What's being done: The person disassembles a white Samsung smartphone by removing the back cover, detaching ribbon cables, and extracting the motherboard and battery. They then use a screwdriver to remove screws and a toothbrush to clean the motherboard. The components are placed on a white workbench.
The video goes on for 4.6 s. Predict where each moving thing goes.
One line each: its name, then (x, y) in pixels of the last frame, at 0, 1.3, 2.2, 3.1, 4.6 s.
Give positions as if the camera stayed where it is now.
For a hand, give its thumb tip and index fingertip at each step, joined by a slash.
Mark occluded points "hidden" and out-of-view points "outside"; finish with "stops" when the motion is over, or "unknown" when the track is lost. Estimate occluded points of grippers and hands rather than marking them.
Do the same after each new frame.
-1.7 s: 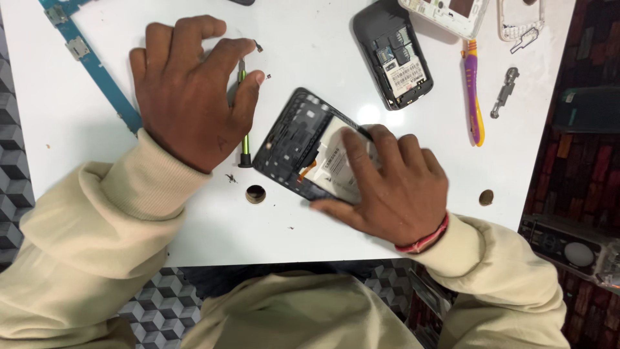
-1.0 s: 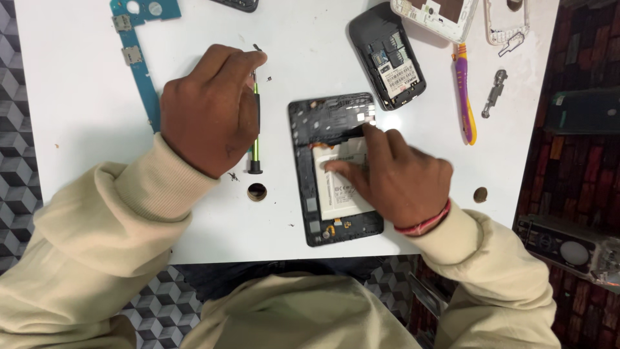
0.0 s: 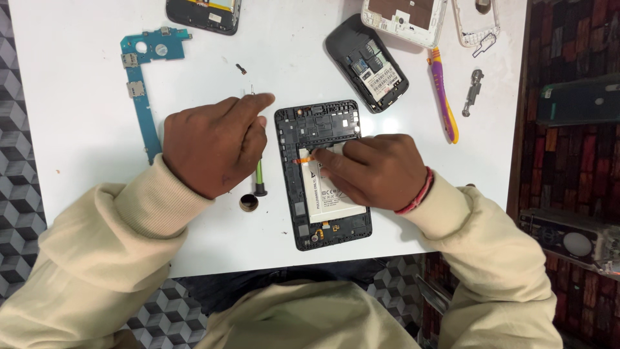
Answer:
black phone rear housing: (366, 63) (350, 82) (323, 118) (310, 108) (309, 170)
left hand: (257, 122)/(267, 98) (274, 129)/(266, 108) (289, 152)/(273, 92) (272, 126)/(264, 83) (290, 170)/(296, 128)
right hand: (328, 171)/(320, 151) (367, 105)/(396, 77) (372, 129)/(377, 98) (354, 141)/(354, 103) (341, 191)/(328, 180)

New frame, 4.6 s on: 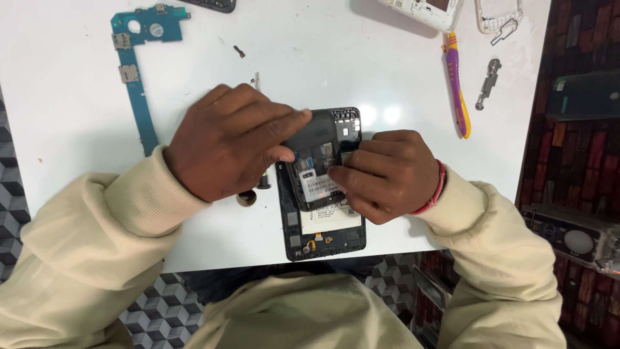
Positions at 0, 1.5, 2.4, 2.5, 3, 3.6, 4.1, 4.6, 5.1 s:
black phone rear housing: (316, 160) (324, 177) (324, 177) (324, 177) (324, 177) (321, 172) (320, 174) (309, 182) (309, 186)
green and black screwdriver: (262, 136) hidden (312, 124) (316, 129) (412, 100) (384, 144) (429, 137) (443, 181) (438, 194)
left hand: (296, 159)/(304, 114) (234, 108)/(254, 77) (270, 115)/(272, 110) (273, 120)/(277, 115) (296, 146)/(295, 120) (308, 166)/(305, 123) (306, 172)/(315, 125) (297, 172)/(317, 136) (298, 174)/(312, 144)
right hand: (348, 182)/(335, 171) (347, 161)/(336, 153) (345, 148)/(365, 114) (347, 149)/(359, 121) (490, 83)/(457, 79) (369, 159)/(395, 118) (406, 144)/(502, 116) (406, 202)/(524, 167) (402, 217)/(403, 169)

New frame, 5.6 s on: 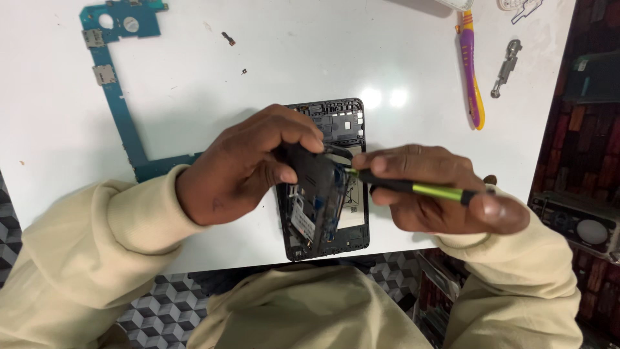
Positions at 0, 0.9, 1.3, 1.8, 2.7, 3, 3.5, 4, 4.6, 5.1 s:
black phone rear housing: (309, 195) (310, 185) (312, 183) (340, 168) (380, 81) stops
green and black screwdriver: (412, 188) (380, 158) (369, 156) (392, 140) hidden hidden hidden hidden hidden hidden
phone front panel with screen: (334, 199) (332, 180) (295, 176) (293, 177) (298, 163) (303, 162) (318, 183) (323, 179) (346, 205) (347, 186)
left hand: (298, 179)/(315, 145) (291, 167)/(313, 127) (298, 168)/(318, 130) (302, 176)/(311, 120) (276, 136)/(283, 110) (278, 139)/(286, 104) (297, 181)/(311, 131) (300, 182)/(316, 127) (313, 242)/(321, 177) (305, 197)/(315, 176)
right hand: (437, 198)/(394, 163) (360, 162)/(365, 127) (345, 184)/(343, 131) (365, 154)/(372, 102) (404, 110)/(388, 104) (365, 125)/(367, 113) (346, 157)/(346, 153) (343, 161)/(355, 155) (357, 210)/(373, 208) (353, 192)/(358, 194)

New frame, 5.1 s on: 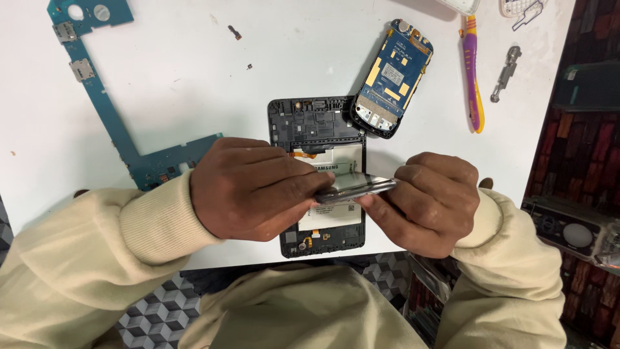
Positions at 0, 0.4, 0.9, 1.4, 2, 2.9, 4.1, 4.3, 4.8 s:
black phone rear housing: (390, 82) (390, 82) (390, 82) (390, 82) (390, 82) (388, 81) (358, 163) (363, 157) (331, 151)
green and black screwdriver: hidden hidden hidden hidden (472, 97) hidden (388, 148) stops
phone front panel with screen: (355, 188) (338, 183) (334, 181) (336, 173) (310, 167) (308, 166) (301, 189) stops
small blue phone motherboard: (393, 75) (393, 75) (393, 75) (393, 75) (393, 75) (389, 74) (361, 158) (366, 153) (359, 174)
left hand: (312, 198)/(323, 176) (306, 193)/(319, 182) (306, 197)/(317, 191) (313, 188)/(319, 136) (305, 162)/(308, 135) (304, 160)/(312, 118) (326, 185)/(327, 156) (319, 189)/(318, 160) (321, 207)/(308, 177)
right hand: (360, 193)/(366, 196) (370, 192)/(387, 200) (366, 188)/(375, 191) (352, 182)/(379, 168) (437, 72)/(461, 47) (363, 120)/(419, 21) (360, 175)/(401, 154) (357, 166)/(396, 145) (345, 214)/(384, 157)

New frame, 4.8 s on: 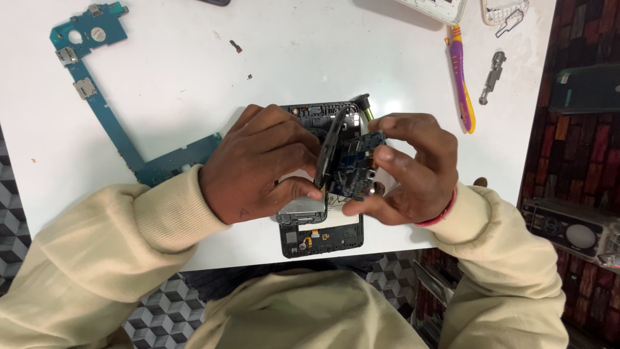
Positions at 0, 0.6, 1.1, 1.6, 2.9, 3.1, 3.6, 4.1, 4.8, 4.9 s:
black phone rear housing: (330, 148) (336, 128) (321, 146) stops
yellow and purple toothbrush: (459, 76) (459, 76) (459, 76) (460, 59) (382, 116) (355, 141) (380, 131) (382, 130) (391, 132) (392, 131)
small blue phone motherboard: (356, 167) (384, 126) (351, 139) (298, 124) (289, 108) (297, 116) stops
left hand: (322, 203)/(309, 174) (310, 151)/(301, 126) (313, 166)/(314, 142) (273, 122)/(268, 111) (286, 130)/(264, 55) (289, 132)/(280, 67) (293, 140)/(295, 105) (293, 140)/(292, 108) stops
right hand: (344, 210)/(379, 152) (402, 124)/(432, 86) (386, 151)/(410, 105) (466, 62)/(473, 59) (372, 124)/(392, 108) (357, 134)/(370, 120) (382, 120)/(400, 127) (389, 116)/(406, 129) (402, 123)/(416, 137) (401, 121)/(416, 136)

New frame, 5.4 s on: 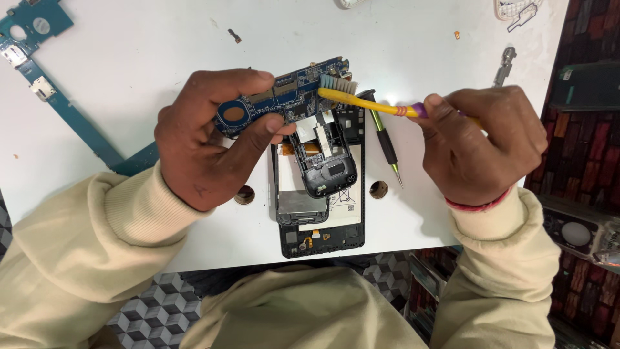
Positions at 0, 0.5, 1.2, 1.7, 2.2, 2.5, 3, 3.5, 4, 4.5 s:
yellow and purple toothbrush: (412, 111) (421, 112) (422, 107) (377, 135) (381, 125) (382, 131) (417, 102) (382, 119) (385, 126) (365, 145)
small blue phone motherboard: (283, 98) (280, 97) (274, 91) (270, 88) (277, 97) (274, 95) (255, 82) (263, 87) (263, 84) (288, 107)
left hand: (279, 121)/(264, 91) (274, 119)/(258, 81) (262, 113)/(246, 73) (260, 110)/(243, 65) (270, 120)/(256, 66) (263, 117)/(248, 59) (244, 100)/(222, 45) (250, 102)/(230, 47) (250, 103)/(234, 49) (272, 122)/(265, 67)
right hand: (411, 104)/(431, 111) (423, 104)/(441, 106) (405, 104)/(432, 96) (376, 128)/(399, 132) (375, 123)/(398, 123) (373, 120)/(399, 127) (402, 99)/(430, 99) (374, 118)/(395, 111) (381, 115)/(406, 121) (366, 130)/(397, 146)

